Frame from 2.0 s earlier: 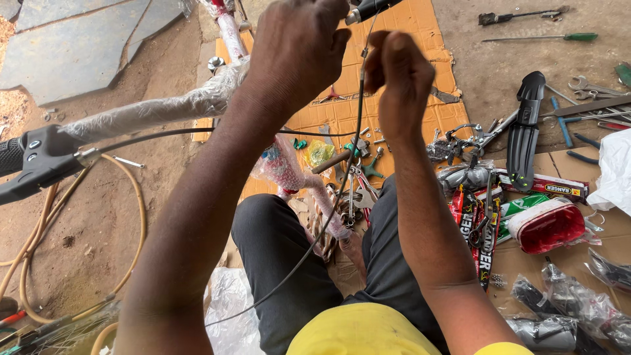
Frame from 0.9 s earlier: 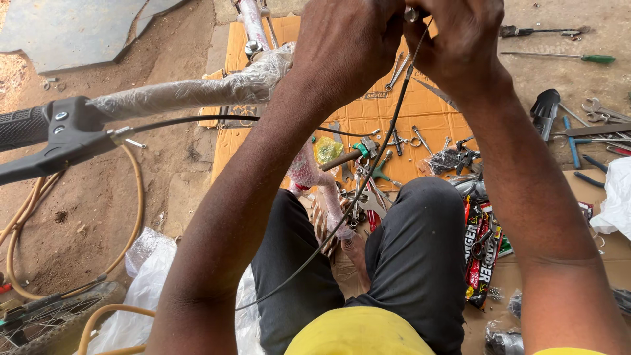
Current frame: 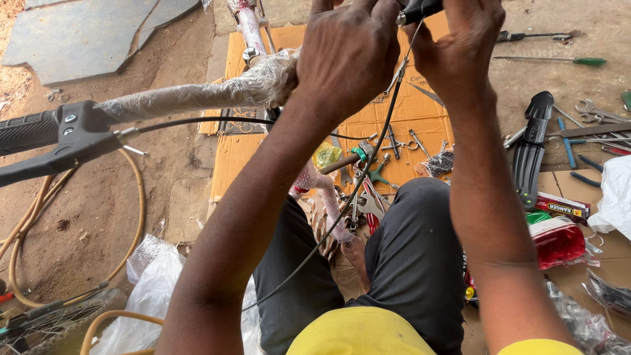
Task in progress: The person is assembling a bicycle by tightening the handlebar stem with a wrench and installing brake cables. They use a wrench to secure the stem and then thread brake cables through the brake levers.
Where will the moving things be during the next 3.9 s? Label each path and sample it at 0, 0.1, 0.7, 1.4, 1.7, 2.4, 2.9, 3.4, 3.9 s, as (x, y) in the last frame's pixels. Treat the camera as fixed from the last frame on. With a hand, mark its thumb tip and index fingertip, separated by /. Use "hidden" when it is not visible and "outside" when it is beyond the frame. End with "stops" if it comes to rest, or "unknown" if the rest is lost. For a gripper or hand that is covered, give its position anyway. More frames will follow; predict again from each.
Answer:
plastic-wrapped bicycle frame with handlebar: (273, 118) (274, 120) (285, 135) (281, 131) (277, 124) (306, 164) (307, 163) (307, 159) (305, 156)
black brake cable housing: (340, 215) (340, 215) (340, 215) (340, 215) (340, 215) (340, 215) (340, 215) (356, 186) (336, 198)
silver inner brake wire: (414, 37) (414, 37) (410, 42) (406, 44) (406, 42) (403, 40) (403, 39) (408, 32) (392, 28)
left hand: (389, 23)/(388, 3) (397, 25)/outside (390, 19)/(386, 22) (393, 16)/(384, 21) (378, 10)/(380, 27) (380, 11)/(380, 23) (381, 17)/(376, 26) (377, 6)/outside (370, 0)/(386, 11)
right hand: (393, 16)/outside (412, 24)/outside (398, 35)/(421, 8) (393, 35)/(409, 7) (384, 24)/outside (384, 17)/(396, 6) (383, 9)/(399, 6) (419, 47)/(402, 48) (375, 53)/(362, 52)

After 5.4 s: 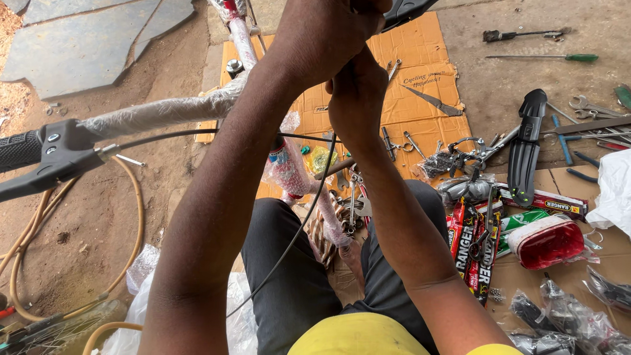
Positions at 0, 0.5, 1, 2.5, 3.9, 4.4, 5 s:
black brake cable housing: (306, 219) (314, 210) (317, 205) (295, 231) (299, 242) (313, 226) (309, 245)
silver inner brake wire: hidden (362, 35) (383, 32) (367, 43) hidden hidden (352, 29)
right hand: (339, 57)/(328, 66) (345, 37)/(344, 51) (320, 53)/(340, 58) (353, 62)/(342, 41) (349, 46)/(350, 22) (357, 53)/(362, 19) (339, 60)/(334, 55)

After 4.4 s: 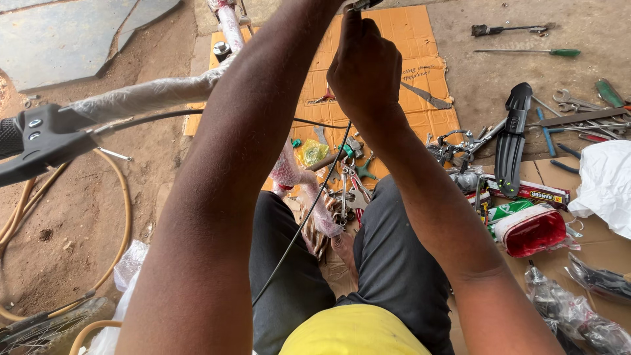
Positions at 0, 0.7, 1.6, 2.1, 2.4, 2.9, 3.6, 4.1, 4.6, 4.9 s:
plastic-wrapped bicycle frame with handlebar: hidden (267, 145) (277, 153) (269, 144) (273, 149) (275, 154) (247, 138) stops
black brake cable housing: (306, 217) (300, 236) (290, 231) (286, 232) (284, 234) (285, 236) (270, 255) (293, 176) (180, 343) (180, 341)
silver inner brake wire: hidden (344, 18) hidden hidden hidden hidden (316, 48) (336, 83) (344, 93) (342, 131)
right hand: (349, 44)/(354, 8) (331, 50)/(325, 44) (311, 78)/(325, 96) (304, 76)/(311, 86) (302, 82)/(312, 92) (307, 77)/(310, 97) (293, 96)/(288, 99) (312, 149)/(303, 149) (328, 151)/(321, 150) (341, 142)/(339, 147)

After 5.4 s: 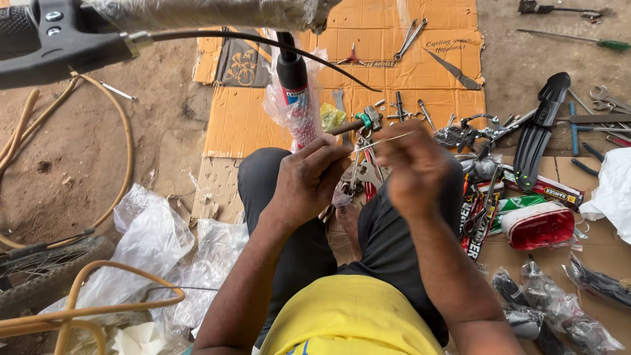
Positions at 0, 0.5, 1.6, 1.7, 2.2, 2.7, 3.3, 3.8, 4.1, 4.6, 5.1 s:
black brake cable housing: (192, 288) (195, 277) (201, 274) stops
silver inner brake wire: (389, 139) (437, 167) (483, 139) (511, 287) (504, 291) (501, 290) (498, 288) (502, 273) (500, 270) (503, 273) (523, 291)
left hand: (344, 162)/(345, 151) (342, 176)/(341, 166) (330, 159)/(328, 153) (331, 158)/(330, 151) (344, 165)/(336, 139) (343, 164)/(338, 148) (346, 167)/(344, 153) (346, 152)/(347, 135) (341, 154)/(353, 133) (344, 154)/(345, 119) (345, 153)/(342, 118)
right hand: (392, 143)/(395, 138) (395, 161)/(390, 159) (549, 130)/(534, 122) (532, 133)/(519, 123) (550, 143)/(536, 128) (550, 142)/(537, 127) (523, 126)/(510, 112) (432, 106)/(418, 104) (429, 110)/(419, 106) (399, 128)/(396, 119) (402, 129)/(400, 120)

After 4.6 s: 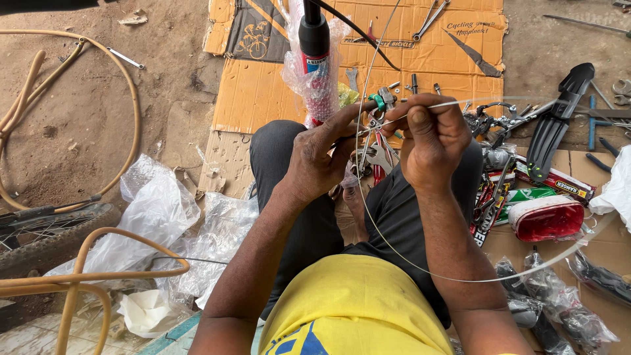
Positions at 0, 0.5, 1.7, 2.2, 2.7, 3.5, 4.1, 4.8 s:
black brake cable housing: (202, 260) (204, 261) (205, 256) (204, 258) (194, 272) (247, 217) (185, 265) (182, 273)
silver inner brake wire: (523, 273) (543, 293) (512, 286) (506, 267) (465, 234) (469, 196) (371, 169) (384, 130)
left hand: (355, 139)/(360, 101) (356, 138)/(356, 99) (354, 141)/(359, 104) (351, 136)/(354, 123) (318, 138)/(317, 131) (293, 150)/(295, 142) (298, 158)/(297, 150) (273, 145)/(270, 139)
right hand: (418, 113)/(414, 103) (421, 114)/(419, 104) (382, 125)/(379, 118) (417, 122)/(383, 117) (477, 126)/(442, 108) (437, 118)/(401, 121) (344, 142)/(332, 140) (352, 117)/(320, 118)

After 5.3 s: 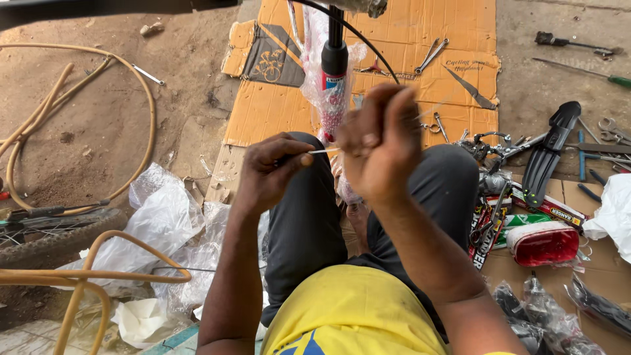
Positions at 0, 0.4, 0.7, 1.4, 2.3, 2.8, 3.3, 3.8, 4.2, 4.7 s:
plastic-wrapped bicycle frame with handlebar: (334, 73) (334, 73) (334, 73) (334, 73) (334, 73) (350, 79) (338, 67) (309, 31) (351, 83) (364, 81)
black brake cable housing: (200, 270) (190, 277) (193, 260) (247, 156) (335, 68) (320, 115) (236, 119) (316, 73) (243, 130) (348, 104)
silver inner brake wire: (330, 150) (371, 128) (364, 91) outside hidden hidden hidden (195, 120) (206, 120) (219, 105)
left hand: (310, 159)/(310, 151) (310, 130)/(309, 123) (320, 106)/(315, 102) (420, 17)/(413, 21) outside (311, 135)/(300, 122) (296, 55)/(299, 55) (303, 56)/(300, 65) (316, 92)/(329, 88) (340, 88)/(349, 82)
right hand: (406, 104)/(367, 111) (418, 85)/(374, 80) (418, 53)/(395, 50) (473, 28)/(440, 29) (340, 95)/(348, 74) (342, 81)/(347, 59) outside outside outside (551, 12)/(519, 20)

